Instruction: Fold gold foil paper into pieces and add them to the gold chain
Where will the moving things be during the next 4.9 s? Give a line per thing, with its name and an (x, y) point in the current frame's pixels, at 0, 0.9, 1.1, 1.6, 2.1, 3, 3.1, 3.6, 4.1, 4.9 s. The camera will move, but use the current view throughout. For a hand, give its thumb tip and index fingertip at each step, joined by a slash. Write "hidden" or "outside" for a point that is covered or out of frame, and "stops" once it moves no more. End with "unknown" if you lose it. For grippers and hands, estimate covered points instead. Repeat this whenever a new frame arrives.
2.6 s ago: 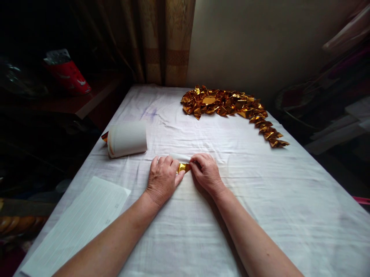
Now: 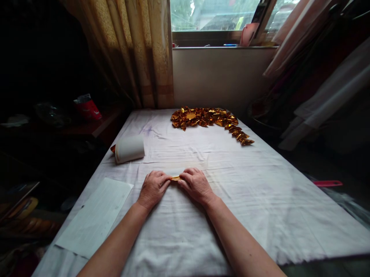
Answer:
left hand: (169, 181)/(172, 180) (168, 176)/(168, 172) (168, 175)/(168, 173) (169, 175)/(168, 178) (165, 177)/(167, 177) (167, 193)/(169, 176) (167, 192)/(168, 177) (175, 178)/(175, 170) (175, 177)/(177, 176) (172, 178)/(178, 176)
right hand: (178, 181)/(179, 179) (181, 173)/(183, 174) (182, 172)/(183, 176) (173, 183)/(170, 171) (181, 185)/(179, 171) (180, 185)/(179, 171) (180, 185)/(179, 171) (182, 182)/(179, 172) (183, 183)/(180, 173) (179, 183)/(175, 182)

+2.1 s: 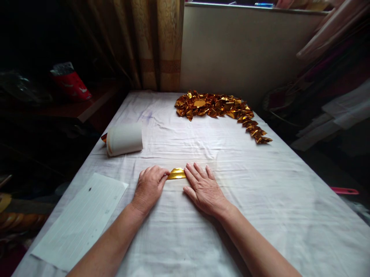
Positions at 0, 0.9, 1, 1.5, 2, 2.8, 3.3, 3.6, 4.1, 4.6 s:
left hand: (166, 176)/(169, 176) (168, 195)/(170, 175) (167, 194)/(170, 176) (178, 179)/(178, 169) (178, 178)/(181, 176) (175, 179)/(182, 177) (179, 184)/(179, 182) stops
right hand: (184, 187)/(183, 170) (183, 187)/(183, 170) (183, 187)/(183, 170) (185, 184)/(183, 171) (187, 185)/(184, 172) (182, 186)/(178, 184) (189, 186)/(186, 186) (187, 181)/(187, 184) (186, 180)/(186, 183) (190, 176)/(187, 177)

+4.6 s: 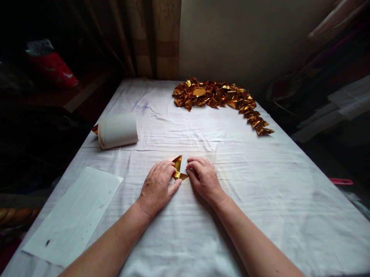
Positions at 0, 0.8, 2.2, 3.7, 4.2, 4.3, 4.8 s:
left hand: (178, 179)/(177, 176) (171, 178)/(174, 178) (176, 178)/(172, 174) (178, 177)/(174, 174) (179, 186)/(184, 174) (180, 188)/(185, 175) (181, 189)/(184, 175)
right hand: (188, 169)/(185, 170) (196, 171)/(188, 160) (184, 176)/(183, 176) (187, 170)/(185, 171) stops

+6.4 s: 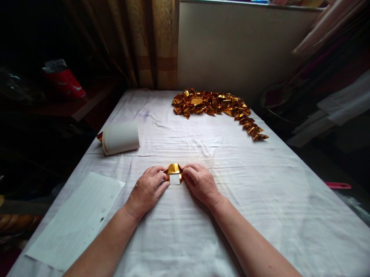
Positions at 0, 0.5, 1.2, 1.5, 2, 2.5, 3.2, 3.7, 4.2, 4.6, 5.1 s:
left hand: (167, 181)/(167, 181) (168, 183)/(168, 179) (169, 185)/(168, 181) (170, 182)/(169, 180) (167, 179)/(168, 176) (167, 175)/(166, 176) (166, 173)/(165, 173) (165, 171)/(165, 170) (165, 172)/(169, 167) stops
right hand: (185, 174)/(182, 176) (181, 186)/(180, 178) (178, 182)/(178, 179) (177, 183)/(179, 179) (178, 186)/(179, 181) (183, 173)/(182, 175) (181, 173)/(180, 173) (182, 168)/(182, 166) (172, 176)/(171, 162) (173, 180)/(176, 164) (174, 181)/(178, 164)

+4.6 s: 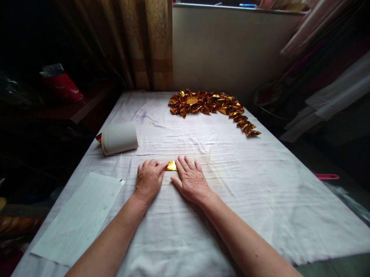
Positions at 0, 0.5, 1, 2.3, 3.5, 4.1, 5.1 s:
left hand: (164, 168)/(167, 164) (164, 170)/(168, 165) (171, 177)/(175, 164) (164, 176)/(166, 166) (167, 167)/(165, 169) (165, 167)/(164, 171) (166, 169)/(166, 173)
right hand: (171, 177)/(174, 161) (172, 178)/(176, 162) (171, 178)/(176, 162) (177, 176)/(175, 164) (186, 166)/(179, 164) (184, 166)/(182, 170) (182, 166)/(179, 170)

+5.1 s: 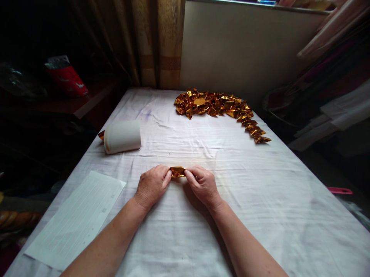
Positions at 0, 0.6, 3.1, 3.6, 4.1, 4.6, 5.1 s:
folded gold foil paper piece: (177, 172) (179, 171) (270, 147) stops
left hand: (169, 172)/(169, 176) (170, 171)/(169, 173) (139, 149)/(133, 140) (116, 140)/(106, 138) (111, 141)/(104, 138) (105, 142)/(102, 143) (105, 139)/(103, 140)
right hand: (188, 171)/(183, 175) (189, 172)/(186, 174) (260, 153)/(261, 148) (250, 155)/(247, 151) (248, 156)/(244, 152) stops

